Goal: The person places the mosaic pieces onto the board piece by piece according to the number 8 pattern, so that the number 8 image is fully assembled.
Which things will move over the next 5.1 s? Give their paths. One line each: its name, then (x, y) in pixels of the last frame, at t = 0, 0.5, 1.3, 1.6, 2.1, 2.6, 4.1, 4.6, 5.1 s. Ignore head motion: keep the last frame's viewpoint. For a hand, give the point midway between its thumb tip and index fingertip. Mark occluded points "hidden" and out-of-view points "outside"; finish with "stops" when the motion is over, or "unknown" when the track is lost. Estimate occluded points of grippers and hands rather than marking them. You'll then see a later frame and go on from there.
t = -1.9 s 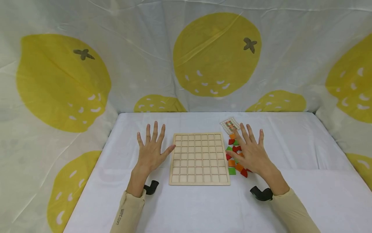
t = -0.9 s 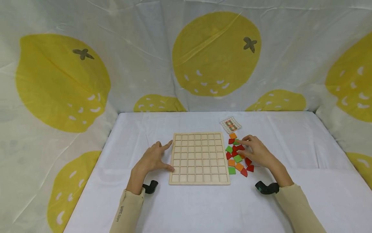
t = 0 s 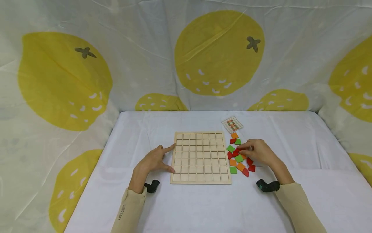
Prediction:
red quarter-circle mosaic piece: (239, 150) (238, 149) (219, 144) (210, 142) (208, 142) stops
right hand: (236, 152) (236, 151) (215, 146) (207, 144) (204, 142) (203, 142) (234, 136) (234, 131) (237, 128)

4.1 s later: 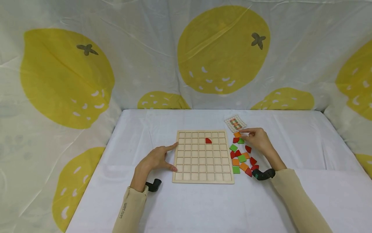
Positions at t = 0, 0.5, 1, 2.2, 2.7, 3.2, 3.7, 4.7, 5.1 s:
orange square mosaic piece: (237, 135) (237, 135) (237, 135) (237, 135) (238, 136) (239, 137) (240, 137) (207, 141) (204, 141)
right hand: (237, 135) (237, 130) (240, 127) (235, 135) (237, 137) (239, 138) (240, 139) (204, 141) (201, 141)

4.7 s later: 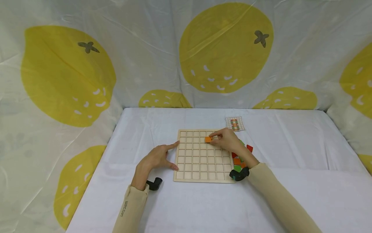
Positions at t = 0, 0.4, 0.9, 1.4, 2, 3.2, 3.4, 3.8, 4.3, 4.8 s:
red quarter-circle mosaic piece: (250, 148) (250, 148) (250, 148) (250, 148) hidden (250, 148) (249, 147) (245, 147) (235, 148) (211, 143)
right hand: (206, 140) (203, 140) (200, 139) (200, 139) (231, 139) (247, 149) (246, 149) (243, 149) (233, 151) (208, 145)

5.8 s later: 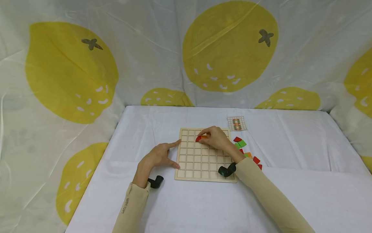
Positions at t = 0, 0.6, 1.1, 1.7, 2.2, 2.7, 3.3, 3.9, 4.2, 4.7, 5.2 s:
green square mosaic piece: (237, 145) (237, 145) (237, 145) (237, 145) (237, 145) (237, 147) (239, 145) (238, 144) (231, 145) (217, 145) (215, 145)
right hand: (194, 139) (194, 139) (194, 139) (213, 136) (234, 144) (234, 148) (236, 147) (236, 146) (230, 146) (215, 146) (213, 145)

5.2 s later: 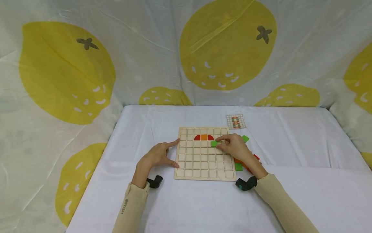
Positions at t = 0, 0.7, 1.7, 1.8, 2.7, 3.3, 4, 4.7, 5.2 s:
red quarter-circle mosaic piece: (236, 137) (236, 137) (236, 137) (236, 137) (236, 141) (235, 141) (215, 150) (213, 150) (211, 150)
right hand: (212, 144) (209, 144) (237, 140) (236, 139) (232, 142) (231, 143) (211, 152) (210, 151) (207, 151)

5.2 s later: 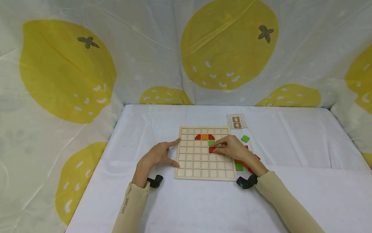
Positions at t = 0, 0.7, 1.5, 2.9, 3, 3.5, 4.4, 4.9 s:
orange square mosaic piece: hidden hidden (250, 154) (221, 147) (214, 148) (207, 150) stops
right hand: (208, 150) (213, 148) (246, 152) (219, 148) (212, 149) (205, 150) (202, 151) (226, 147)

